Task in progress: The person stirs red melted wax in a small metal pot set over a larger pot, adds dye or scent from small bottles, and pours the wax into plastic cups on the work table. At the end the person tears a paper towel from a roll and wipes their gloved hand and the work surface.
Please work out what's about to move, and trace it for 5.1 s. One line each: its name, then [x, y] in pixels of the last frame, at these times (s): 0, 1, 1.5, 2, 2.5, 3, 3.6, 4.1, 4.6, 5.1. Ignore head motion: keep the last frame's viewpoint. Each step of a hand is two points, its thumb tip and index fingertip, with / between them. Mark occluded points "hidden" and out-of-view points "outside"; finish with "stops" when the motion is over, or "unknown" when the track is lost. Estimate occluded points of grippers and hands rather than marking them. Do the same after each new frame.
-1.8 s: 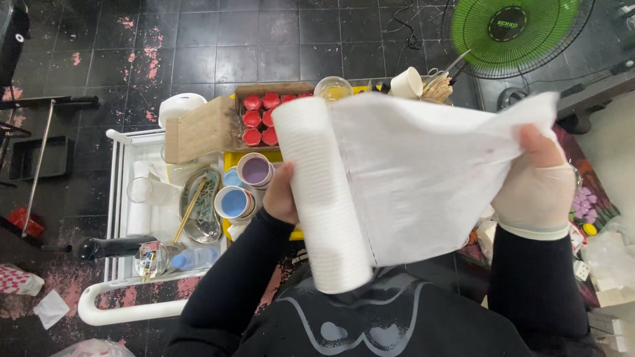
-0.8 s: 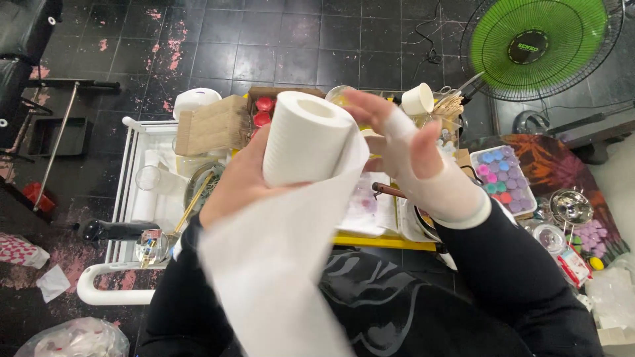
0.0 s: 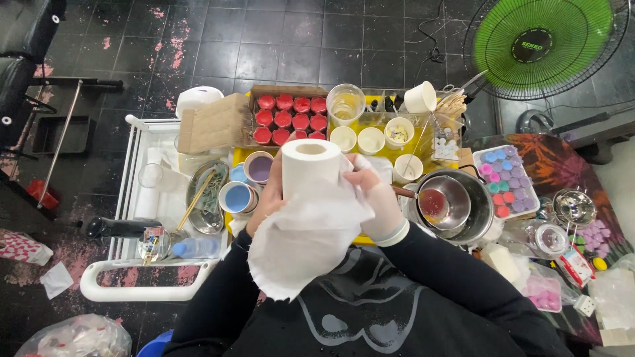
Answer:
white paper towel roll: [312, 178] [285, 188] [304, 184] [286, 166] [156, 155] [101, 199] [216, 216] [106, 234] [135, 202] [164, 203]
white paper towel sheet: [303, 236] [331, 249] [353, 246] [339, 239] [343, 240] [448, 232] [314, 257] [323, 245] [355, 251] [361, 258]
left hand: [311, 194]/[292, 140] [271, 173]/[246, 134] [300, 199]/[300, 176] [317, 219]/[312, 202] [213, 185]/[206, 156] [112, 227]/[140, 181] [262, 248]/[254, 201] [72, 272]/outside [144, 196]/[94, 187] [172, 202]/[130, 197]
right hand: [345, 177]/[333, 161] [329, 227]/[332, 215] [346, 227]/[340, 216] [335, 222]/[346, 205] [352, 227]/[370, 224] [463, 218]/[448, 205] [299, 254]/[285, 204] [314, 239]/[302, 183] [362, 226]/[352, 208] [369, 232]/[362, 218]

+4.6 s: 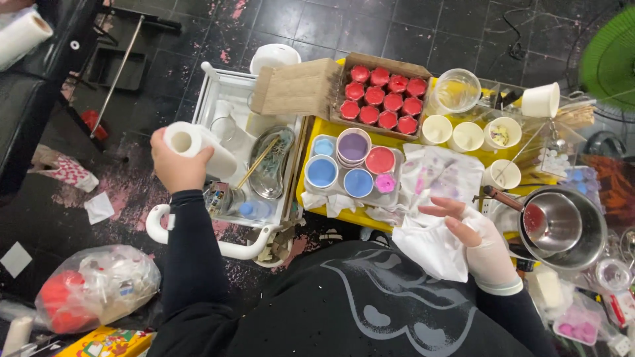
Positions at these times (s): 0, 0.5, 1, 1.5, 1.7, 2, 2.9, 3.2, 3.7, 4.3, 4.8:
white paper towel roll: [203, 153] [220, 159] [221, 169] stops
white paper towel sheet: [432, 244] [433, 252] [430, 230] [467, 238] [490, 238] [511, 262] [480, 206] [459, 213] [440, 221] [428, 205] [455, 193]
left hand: [209, 148]/[164, 129] [226, 159]/[187, 146] [307, 146]/[277, 114] [435, 186]/[454, 193] [466, 236]/[475, 222] [481, 248]/[501, 206] [418, 155]/[425, 146] [423, 183]/[423, 167] [392, 197]/[379, 187] [396, 151]/[382, 158] [399, 154]/[383, 148]
right hand: [448, 221]/[432, 200] [450, 228]/[437, 212] [446, 239]/[442, 206] [490, 251]/[489, 214] [513, 248]/[525, 212] [551, 278]/[557, 256] [558, 189]/[538, 172] [518, 204]/[503, 188] [530, 200]/[515, 192] [496, 248]/[490, 180] [523, 183]/[525, 168]

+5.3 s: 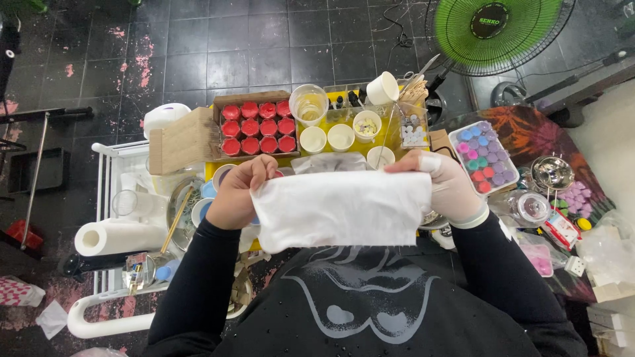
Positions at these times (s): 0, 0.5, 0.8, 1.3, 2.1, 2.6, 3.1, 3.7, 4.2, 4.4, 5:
white paper towel sheet: [340, 208] [351, 202] [358, 197] [339, 198] [331, 181] [330, 182] [332, 209] [337, 193] [326, 191] [339, 209] [332, 206]
left hand: [271, 190]/[251, 184] [278, 205]/[285, 204] [273, 199]/[293, 200] [287, 187]/[276, 183] [258, 121]/[286, 111] [313, 191]/[318, 173] [291, 179]/[307, 174] [325, 206]/[330, 185] [319, 225]/[318, 177] [342, 241]/[354, 199] [322, 241]/[323, 179]
right hand: [397, 185]/[390, 164] [411, 174]/[409, 177] [415, 183]/[418, 186] [428, 212]/[409, 207] [347, 192]/[337, 183] [358, 187]/[344, 175] [361, 189]/[369, 197] [361, 196]/[340, 164] [382, 181]/[405, 131] [335, 204]/[359, 148] [391, 161]/[382, 149]

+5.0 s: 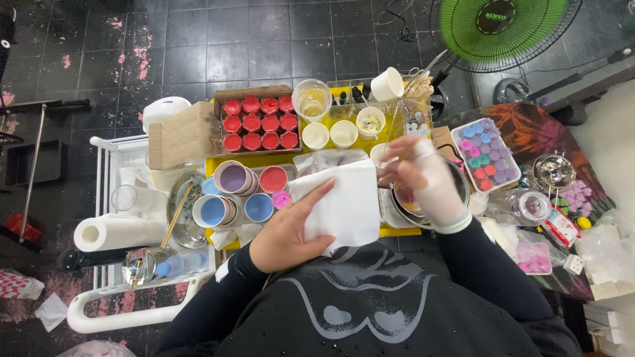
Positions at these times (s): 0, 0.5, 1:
white paper towel sheet: [339, 206] [338, 209] [346, 234]
left hand: [330, 242]/[331, 180] [312, 213]/[292, 160] [331, 231]/[327, 196]
right hand: [401, 162]/[391, 150] [364, 204]/[351, 194] [401, 213]/[380, 236]

